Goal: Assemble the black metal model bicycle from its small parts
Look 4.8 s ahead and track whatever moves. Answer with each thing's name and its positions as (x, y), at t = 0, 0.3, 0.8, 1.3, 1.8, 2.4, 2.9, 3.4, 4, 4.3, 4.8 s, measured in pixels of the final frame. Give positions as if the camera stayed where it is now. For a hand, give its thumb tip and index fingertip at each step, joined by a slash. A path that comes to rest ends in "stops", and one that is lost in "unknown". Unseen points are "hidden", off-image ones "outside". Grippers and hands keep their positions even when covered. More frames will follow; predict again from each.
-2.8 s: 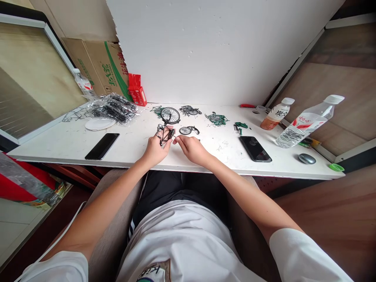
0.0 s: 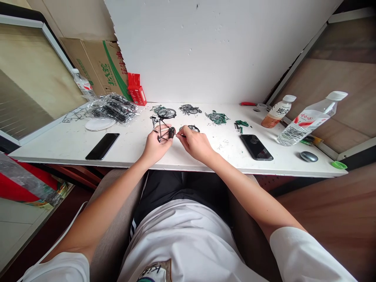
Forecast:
black model bicycle frame with front wheel: (164, 125) (163, 124) (172, 127) (172, 128) (173, 127) (173, 128) (168, 128) (165, 129) (164, 133) stops
small thin screwdriver: (180, 136) (183, 130) (188, 132) (188, 132) (187, 132) (188, 133) (187, 132) (196, 121) hidden hidden hidden
left hand: (175, 139)/(170, 126) (172, 137)/(169, 126) (177, 141)/(174, 128) (176, 140)/(174, 128) (175, 136)/(176, 130) (174, 135)/(175, 131) (175, 133)/(174, 130) (171, 133)/(169, 131) (168, 136)/(166, 134) stops
right hand: (178, 135)/(180, 136) (184, 127)/(186, 136) (178, 131)/(178, 130) (177, 131)/(177, 131) (177, 131)/(178, 134) (177, 133)/(179, 135) (177, 132)/(178, 135) (196, 114)/(194, 124) (200, 134)/(200, 135) (199, 133)/(200, 135) (197, 130)/(197, 137)

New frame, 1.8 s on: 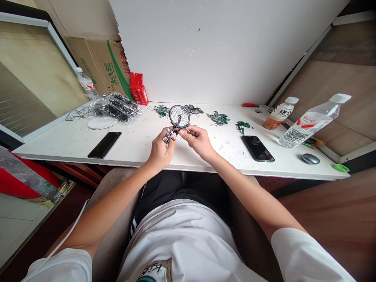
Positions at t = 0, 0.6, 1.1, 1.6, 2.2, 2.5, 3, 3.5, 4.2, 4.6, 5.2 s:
black model bicycle frame with front wheel: (175, 127) (175, 128) (171, 128) (167, 129) (166, 132) stops
small thin screwdriver: (189, 132) (190, 134) (189, 132) (199, 121) hidden hidden hidden hidden hidden hidden hidden
left hand: (177, 136)/(178, 130) (176, 135)/(177, 131) (178, 133)/(176, 130) (173, 133)/(170, 131) (170, 136)/(167, 134) stops
right hand: (179, 131)/(180, 134) (179, 133)/(181, 135) (180, 132)/(180, 135) (199, 115)/(196, 124) (202, 135)/(201, 136) (200, 134)/(202, 136) (199, 131)/(198, 137) (201, 130)/(201, 130) (188, 140)/(186, 132) (190, 140)/(188, 132) (193, 132)/(192, 133)

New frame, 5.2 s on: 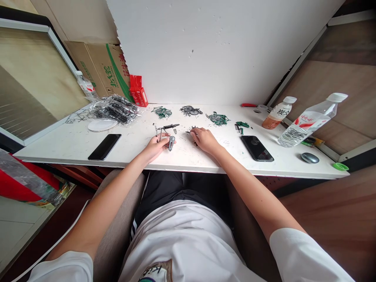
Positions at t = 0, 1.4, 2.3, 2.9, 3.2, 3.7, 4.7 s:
spoked model rear wheel: (190, 134) (182, 134) (175, 141) (175, 142) (175, 141) (176, 142) (175, 145)
left hand: (171, 138)/(169, 136) (172, 138)/(170, 136) (171, 138)/(169, 135) (171, 139)/(170, 136) (171, 139)/(170, 136) (174, 141)/(172, 138) (176, 143)/(177, 141)
right hand: (192, 133)/(191, 134) (185, 136)/(184, 138) (193, 126)/(193, 130) (199, 142)/(198, 138) (199, 141)/(198, 141) (183, 137)/(182, 138) (178, 142)/(180, 144)

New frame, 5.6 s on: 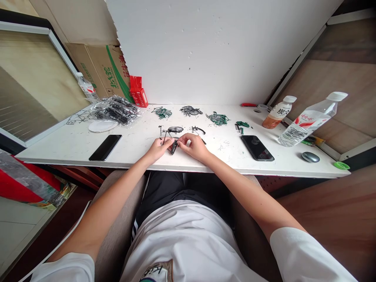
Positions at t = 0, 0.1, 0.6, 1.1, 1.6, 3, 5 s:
left hand: (176, 139)/(176, 146) (175, 138)/(176, 145) (174, 139)/(176, 143) (176, 140)/(177, 143) (175, 141)/(173, 139) stops
right hand: (178, 143)/(179, 144) (178, 143)/(179, 144) (178, 143)/(179, 143) (178, 143)/(178, 144) (178, 143)/(179, 144) (182, 129)/(182, 130) (179, 131)/(179, 133)

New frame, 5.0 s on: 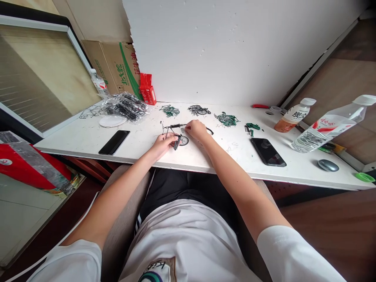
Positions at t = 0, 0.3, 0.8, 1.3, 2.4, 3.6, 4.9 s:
black model bicycle frame with front wheel: (173, 134) (173, 134) (173, 134) (174, 134) (173, 134) (177, 142) (177, 141)
left hand: (179, 138)/(178, 137) (179, 138)/(178, 138) (179, 138)/(178, 138) (180, 138)/(179, 138) (180, 137)/(179, 137) (184, 144)/(183, 146) (182, 143)/(180, 144)
right hand: (186, 130)/(186, 132) (190, 131)/(188, 132) (194, 129)/(191, 130) (193, 132)/(188, 133) (189, 132)/(190, 135) (185, 141)/(183, 144) (198, 125)/(199, 132)

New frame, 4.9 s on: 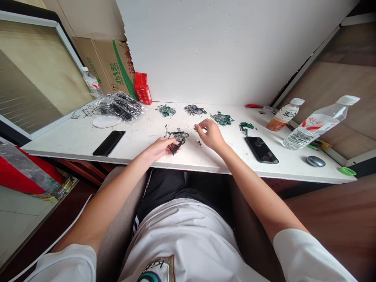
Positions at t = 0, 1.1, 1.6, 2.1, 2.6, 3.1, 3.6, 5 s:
small thin screwdriver: (200, 128) (193, 121) (186, 135) (186, 136) (186, 135) (185, 136) (186, 135) (182, 136)
right hand: (195, 125)/(196, 132) (197, 121)/(195, 121) (190, 134)/(184, 138) (190, 134)/(184, 139) (193, 134)/(185, 139) (192, 134)/(185, 139) (191, 136)/(183, 141) (182, 139)/(190, 143)

